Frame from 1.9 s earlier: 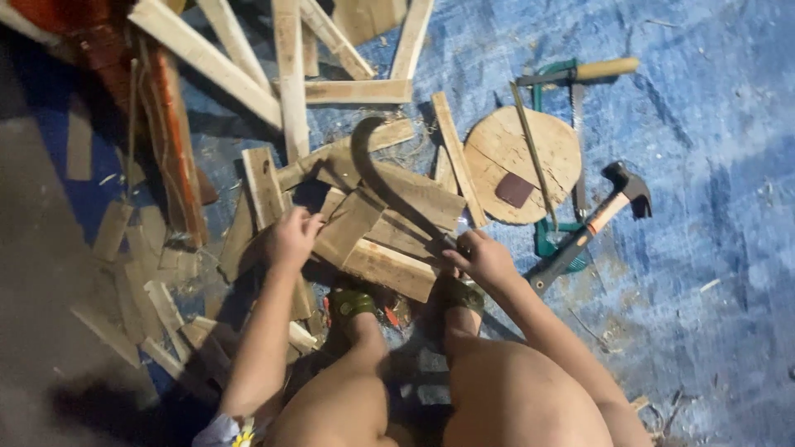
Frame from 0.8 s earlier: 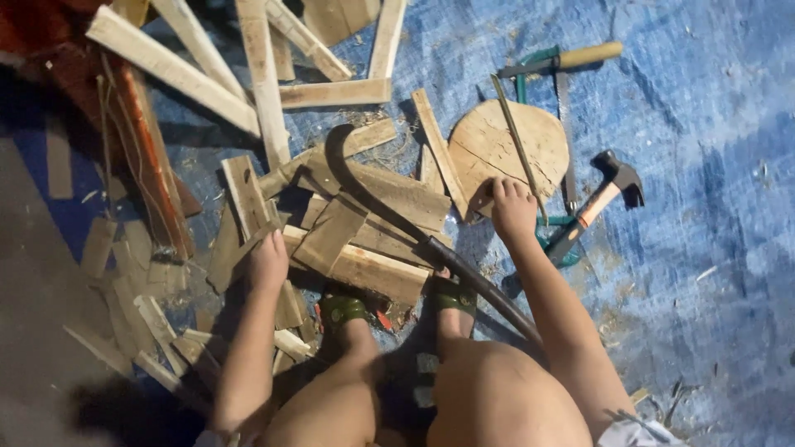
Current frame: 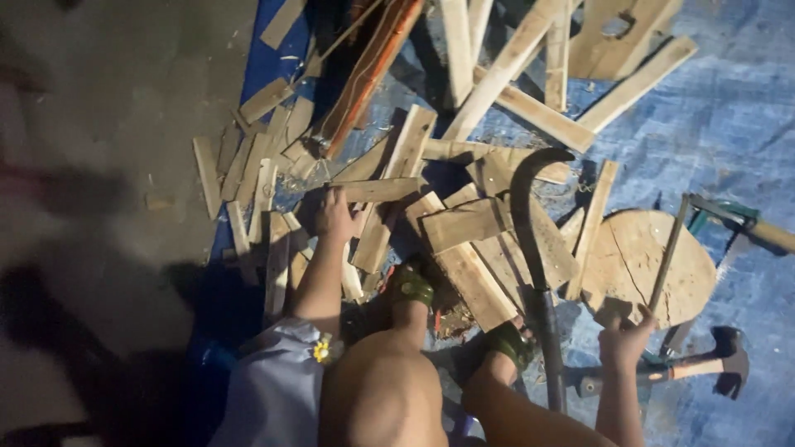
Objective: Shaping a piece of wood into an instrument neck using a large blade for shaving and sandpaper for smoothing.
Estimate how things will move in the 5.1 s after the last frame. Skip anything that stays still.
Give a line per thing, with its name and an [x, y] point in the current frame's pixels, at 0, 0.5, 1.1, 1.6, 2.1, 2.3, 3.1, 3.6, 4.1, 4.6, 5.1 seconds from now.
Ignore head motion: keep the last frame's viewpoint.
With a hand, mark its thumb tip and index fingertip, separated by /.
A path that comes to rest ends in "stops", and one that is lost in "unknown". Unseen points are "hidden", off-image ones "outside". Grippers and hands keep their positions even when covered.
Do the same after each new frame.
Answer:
large curved billhook blade: [540, 279] [540, 279] [540, 279] [540, 279] [540, 279] [540, 279] [540, 279] [540, 279] [530, 301] [580, 285] [578, 300]
small piece of sandpaper: [615, 312] [611, 310] [613, 300] [564, 293] [511, 290] [501, 300] [508, 285] [501, 291] [495, 296] [480, 307] [501, 308]
thin flat wooden slat: [375, 190] [381, 192] [449, 198] [508, 256] [524, 271] [530, 277] [534, 276] [507, 292] [496, 233] [495, 247] [512, 252]
left hand: [359, 213]/[342, 188] [368, 221]/[355, 206] [421, 235]/[429, 220] [477, 257]/[483, 275] [492, 285]/[482, 277] [501, 344]/[487, 292] [473, 309]/[466, 299] [479, 312]/[481, 290] [466, 269]/[463, 282] [461, 283]/[457, 277] [477, 281]/[474, 290]
right hand: [617, 317]/[640, 305] [620, 317]/[639, 298] [613, 306]/[636, 295] [553, 300]/[561, 293] [501, 303]/[522, 284] [500, 309]/[511, 291] [508, 292]/[514, 298] [556, 280]/[567, 290] [521, 345]/[546, 332] [556, 334]/[572, 335] [559, 332]/[567, 346]

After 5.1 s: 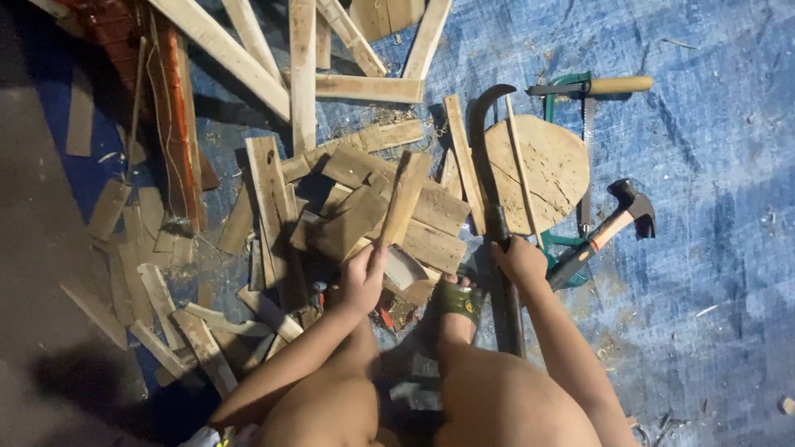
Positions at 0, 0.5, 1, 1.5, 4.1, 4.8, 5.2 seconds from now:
large curved billhook blade: [493, 211] [505, 199] stops
small piece of sandpaper: [401, 268] [405, 227] [408, 197] [402, 225] [506, 201] [493, 194] [494, 202]
thin flat wooden slat: [401, 206] [412, 181] [417, 200] [418, 211] [266, 211] stops
tapered wooden instrument neck: [206, 353] [206, 353] [206, 353] [206, 353] [81, 301] [295, 160] [306, 168]
left hand: [383, 251]/[389, 259] [400, 205]/[407, 222] [402, 250]/[391, 227] [390, 251]/[382, 228] [98, 229]/[110, 230] [273, 148]/[265, 146] [293, 146]/[281, 119]
right hand: [495, 246]/[509, 254] [417, 244]/[401, 230] [434, 214]/[411, 199] [429, 233]/[407, 220] [518, 211]/[512, 201] [506, 202]/[505, 194] [502, 208]/[500, 199]

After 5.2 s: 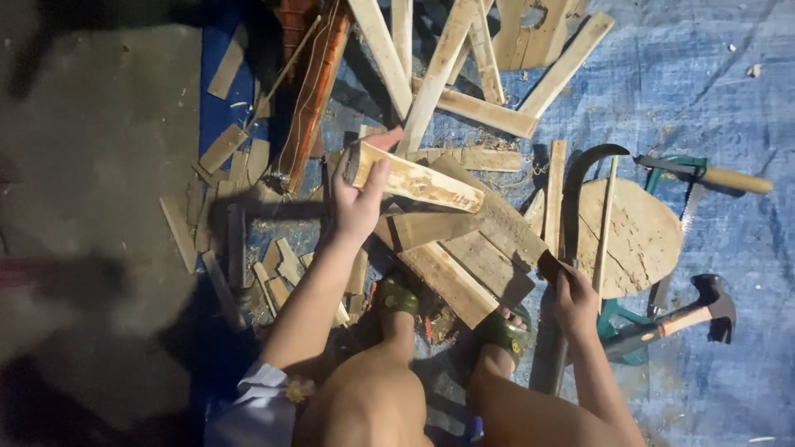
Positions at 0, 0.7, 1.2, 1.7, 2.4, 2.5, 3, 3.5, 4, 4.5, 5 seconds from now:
small piece of sandpaper: [550, 266] [546, 256] [479, 231] [478, 246] [497, 242] [498, 244] [496, 239] [499, 237] [490, 240] [520, 245] [497, 251]
tapered wooden instrument neck: [416, 181] [431, 219] [440, 259] [441, 269] [434, 262] [439, 265] [439, 263] [437, 269] stops
left hand: [393, 158]/[391, 133] [380, 215]/[394, 219] [426, 267]/[421, 277] [435, 274]/[429, 289] [422, 271]/[416, 284] [427, 277]/[422, 288] [435, 282]/[427, 292] [435, 288]/[429, 296] [443, 292]/[438, 301] [436, 288]/[435, 297] [436, 287]/[435, 298]
right hand: [558, 274]/[558, 265] [543, 269]/[541, 250] [482, 248]/[471, 228] [482, 264]/[470, 244] [498, 256]/[492, 239] [498, 255]/[494, 239] [500, 253]/[494, 240] [495, 248]/[493, 231] [493, 257]/[488, 241] [522, 255]/[526, 229] [494, 258]/[495, 247]

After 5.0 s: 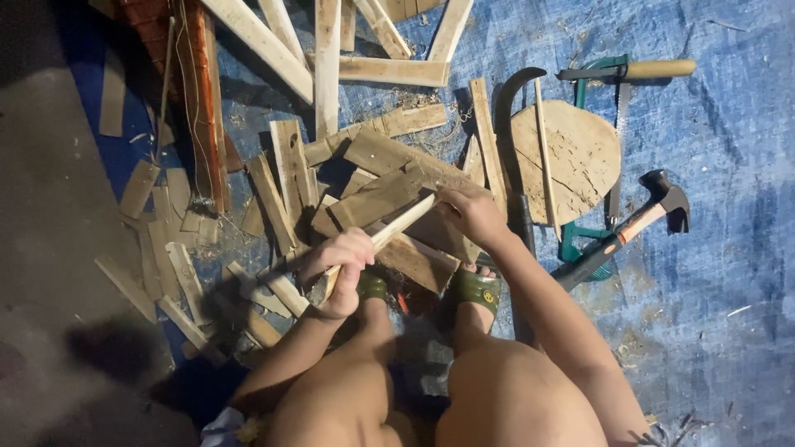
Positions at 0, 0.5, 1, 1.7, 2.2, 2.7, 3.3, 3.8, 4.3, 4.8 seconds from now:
small piece of sandpaper: [440, 199] [438, 197] [441, 193] [443, 198] [457, 186] [415, 204] [399, 231] [460, 181] [402, 183] [411, 177]
tapered wooden instrument neck: [376, 241] [375, 247] [376, 242] [379, 242] [385, 240] [391, 245] [380, 221] [396, 216] [384, 227] [357, 225]
left hand: [355, 262]/[362, 271] [354, 264]/[363, 271] [352, 263]/[363, 270] [357, 263]/[366, 270] [357, 264]/[365, 271] [378, 294]/[385, 271] [340, 225]/[348, 224] [394, 238]/[370, 217] [394, 244]/[372, 230] [356, 227]/[340, 221]
right hand: [439, 207]/[437, 195] [443, 204]/[439, 198] [445, 204]/[439, 189] [443, 201]/[441, 194] [468, 184]/[471, 182] [427, 221]/[419, 197] [416, 232]/[405, 211] [465, 193]/[462, 177] [418, 204]/[408, 181] [419, 191]/[409, 172]

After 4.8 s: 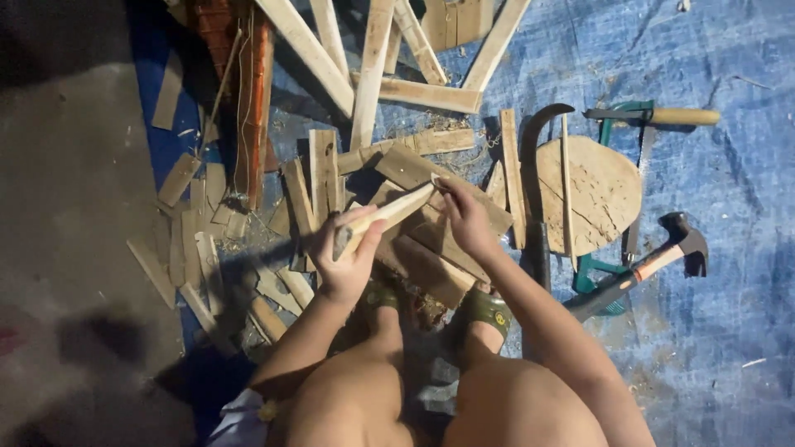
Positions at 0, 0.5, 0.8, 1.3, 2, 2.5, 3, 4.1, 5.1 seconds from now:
small piece of sandpaper: [437, 183] [436, 177] [403, 197] [406, 192] [448, 192] [423, 185] [449, 192] [440, 171] [421, 177]
tapered wooden instrument neck: [388, 216] [391, 223] [391, 221] [416, 230] [386, 212] [388, 217] [391, 217] [396, 227] [396, 216]
left hand: [386, 219]/[372, 210] [403, 233]/[386, 224] [394, 227]/[379, 220] [424, 254]/[421, 240] [356, 212]/[334, 188] [395, 236]/[372, 189] [395, 239]/[371, 202] [405, 247]/[385, 230] [390, 227]/[377, 225]
right hand: [444, 197]/[436, 178] [438, 186]/[429, 175] [422, 214]/[409, 192] [429, 208]/[415, 193] [454, 192]/[447, 179] [433, 197]/[423, 179] [453, 203]/[449, 196] [446, 180]/[439, 175] [433, 193]/[423, 182]

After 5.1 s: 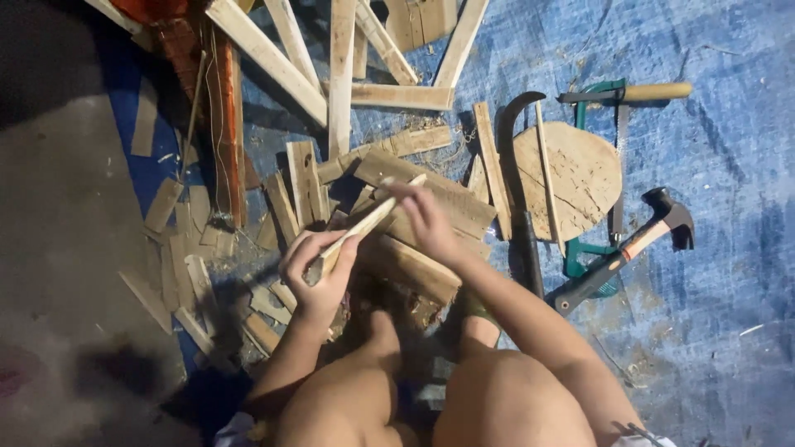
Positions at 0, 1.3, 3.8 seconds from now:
small piece of sandpaper: [390, 185] [387, 213] [392, 207]
tapered wooden instrument neck: [365, 227] [389, 233] [395, 233]
left hand: [360, 238]/[348, 238] [160, 309]/[181, 283] unknown
right hand: [403, 199]/[394, 189] [399, 233]/[390, 217] [408, 230]/[397, 211]

